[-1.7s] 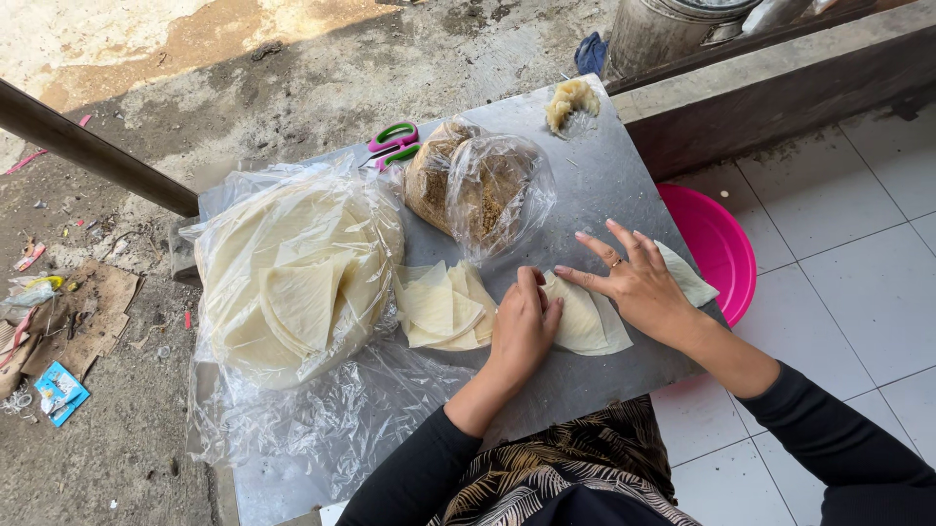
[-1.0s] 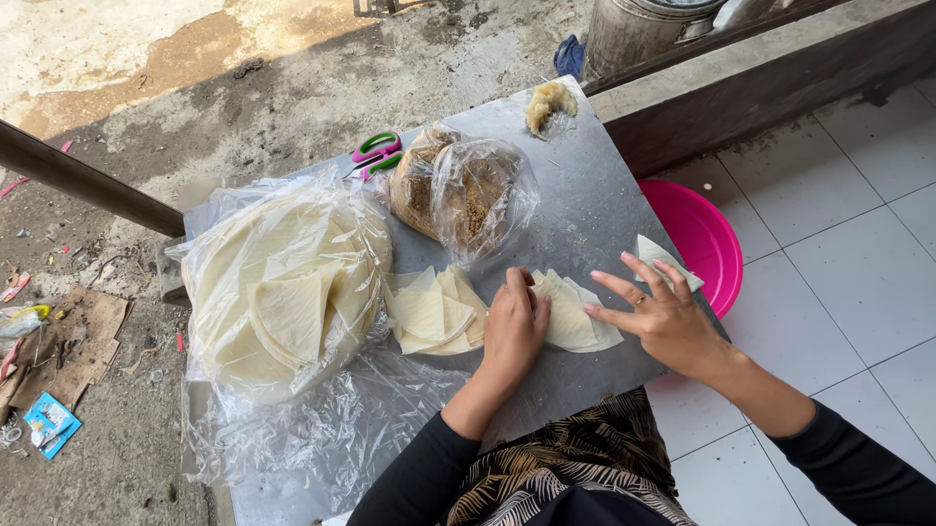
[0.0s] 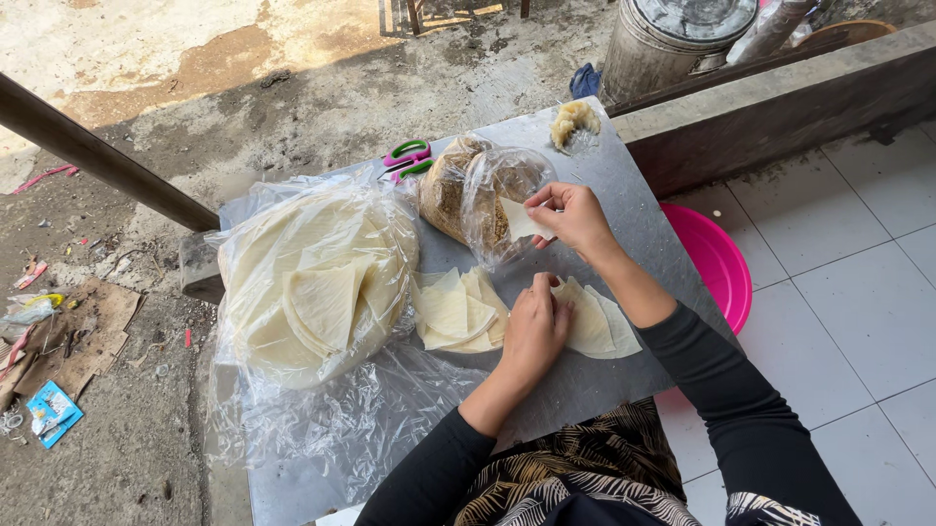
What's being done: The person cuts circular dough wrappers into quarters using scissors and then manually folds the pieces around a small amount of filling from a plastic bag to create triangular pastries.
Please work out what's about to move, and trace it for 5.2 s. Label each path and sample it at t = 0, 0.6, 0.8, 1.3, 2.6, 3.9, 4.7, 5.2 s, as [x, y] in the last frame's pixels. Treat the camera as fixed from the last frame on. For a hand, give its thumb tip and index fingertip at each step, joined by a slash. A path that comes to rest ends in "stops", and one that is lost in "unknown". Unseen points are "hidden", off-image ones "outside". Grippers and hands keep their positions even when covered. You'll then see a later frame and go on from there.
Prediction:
torn dough wrapper scrap: [524, 221] [524, 222] [543, 233] [612, 302] [656, 274] stops
quarter-circle dough wrapper: [585, 316] [581, 317] [578, 312] [578, 314] [584, 317] [574, 308] [567, 294] [561, 272]
left hand: [569, 305]/[554, 284] [565, 308]/[551, 282] [559, 320]/[549, 280] [556, 319]/[548, 284] [559, 343]/[570, 323] [568, 309]/[557, 306] [564, 297]/[551, 283] [559, 307]/[551, 274]
right hand: [529, 211]/[526, 209] [526, 207]/[522, 206] [553, 224]/[548, 222] [596, 300]/[588, 295] [601, 331]/[610, 329] [582, 308]/[590, 305] [585, 302]/[577, 287] [584, 269]/[565, 233]

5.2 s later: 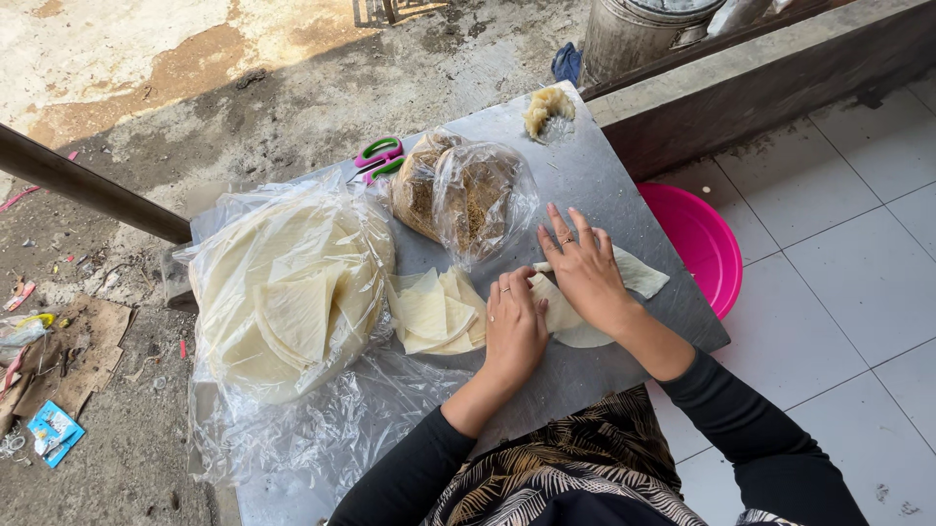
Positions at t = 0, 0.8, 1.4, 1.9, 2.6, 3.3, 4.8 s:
quarter-circle dough wrapper: [544, 267] [746, 202] hidden hidden hidden hidden hidden
quarter-circle dough wrapper: hidden [553, 291] [569, 295] [571, 308] stops
left hand: [542, 304]/[532, 271] [572, 315]/[552, 304] [555, 309]/[550, 298] [555, 303]/[545, 290] [546, 300]/[535, 273] [546, 301]/[531, 268] [550, 300]/[536, 276]
right hand: [566, 262]/[545, 227] [762, 191]/[771, 177] [599, 137]/[570, 111] [598, 131]/[582, 115] [623, 295]/[596, 289] [587, 292]/[567, 279] [607, 309]/[570, 282]

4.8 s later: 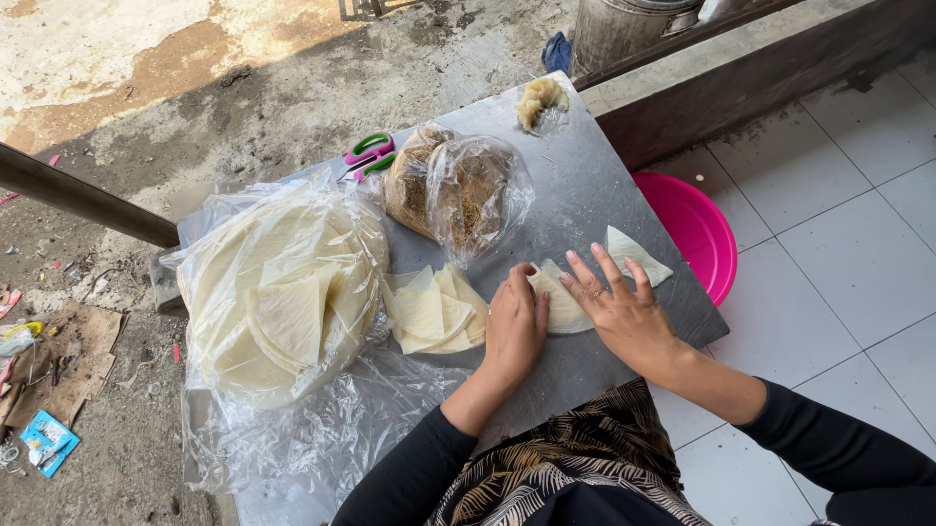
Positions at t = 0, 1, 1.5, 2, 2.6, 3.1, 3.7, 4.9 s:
torn dough wrapper scrap: [635, 257] [512, 220] [482, 216] [517, 236] [553, 295] [627, 271] [641, 268] [641, 268]
left hand: [545, 293]/[530, 269] [547, 297]/[536, 274] [547, 297]/[538, 273] [544, 306]/[534, 277] [537, 308]/[527, 280] [554, 336]/[547, 295] [552, 323]/[551, 312] [544, 298]/[538, 293]
right hand: [602, 300]/[565, 274] [528, 205]/[521, 199] [483, 194]/[478, 193] [534, 221]/[525, 219] [577, 312]/[561, 297] [616, 290]/[636, 273] [564, 338]/[573, 312] [561, 299]/[562, 290]

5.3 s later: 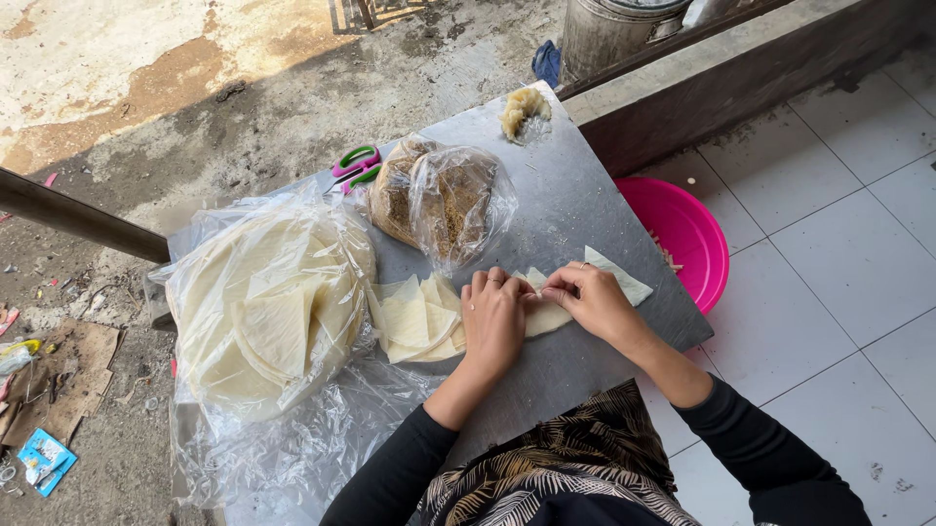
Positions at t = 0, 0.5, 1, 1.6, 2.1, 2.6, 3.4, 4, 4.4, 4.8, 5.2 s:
quarter-circle dough wrapper: [537, 291] [532, 279] [534, 259] hidden hidden hidden hidden hidden hidden hidden hidden
quarter-circle dough wrapper: hidden hidden [543, 304] [528, 303] [508, 260] [563, 260] [556, 264] stops
left hand: [528, 294]/[525, 292] [531, 301]/[522, 277] [528, 304]/[522, 280] [501, 338]/[500, 292] [488, 276]/[479, 271] [545, 275]/[542, 265] [522, 273]/[519, 248] stops
right hand: [546, 294]/[548, 286] [560, 291]/[540, 259] [541, 265]/[538, 231] [648, 230]/[647, 223] [518, 199]/[520, 199] [553, 159]/[553, 161] [560, 131]/[538, 114] [567, 180]/[543, 178] [589, 248]/[548, 248] [592, 239]/[546, 241] [598, 252]/[542, 255]

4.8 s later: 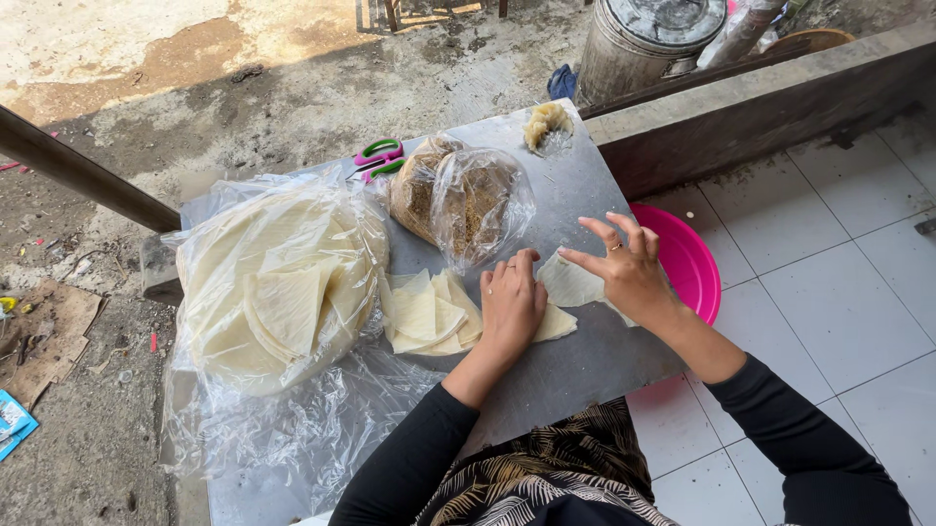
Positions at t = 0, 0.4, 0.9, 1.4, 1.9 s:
right hand: [607, 256]/[562, 253] [610, 270]/[556, 266] [625, 261]/[578, 240] [617, 283]/[571, 262] [609, 289]/[578, 267]

